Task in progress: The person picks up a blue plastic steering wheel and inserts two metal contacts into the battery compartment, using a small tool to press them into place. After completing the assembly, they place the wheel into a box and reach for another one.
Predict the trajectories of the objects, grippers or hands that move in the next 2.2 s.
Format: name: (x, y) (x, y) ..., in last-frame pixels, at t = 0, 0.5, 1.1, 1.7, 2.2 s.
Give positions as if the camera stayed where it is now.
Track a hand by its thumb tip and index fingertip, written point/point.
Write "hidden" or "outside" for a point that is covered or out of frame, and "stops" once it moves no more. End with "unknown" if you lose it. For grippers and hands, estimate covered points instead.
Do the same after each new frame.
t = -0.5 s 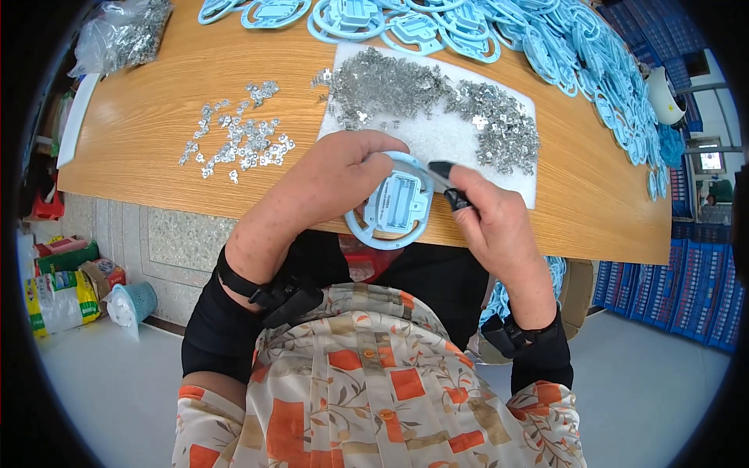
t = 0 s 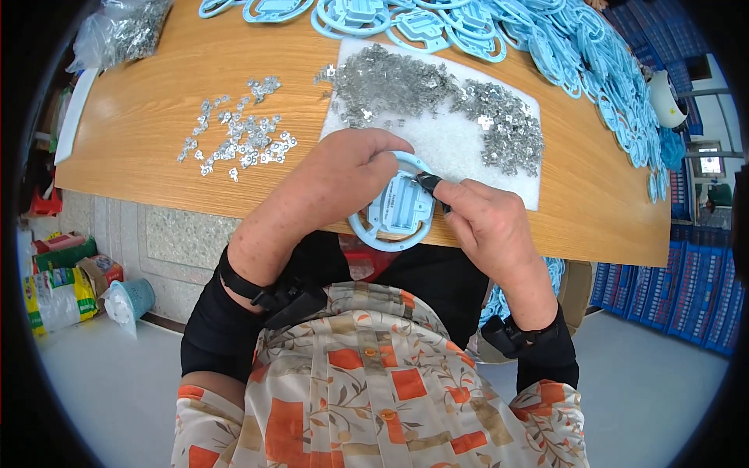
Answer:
right hand: (447, 215)/(436, 192) (451, 211)/(442, 198) (455, 206)/(441, 190) (448, 202)/(436, 187) (457, 199)/(442, 187)

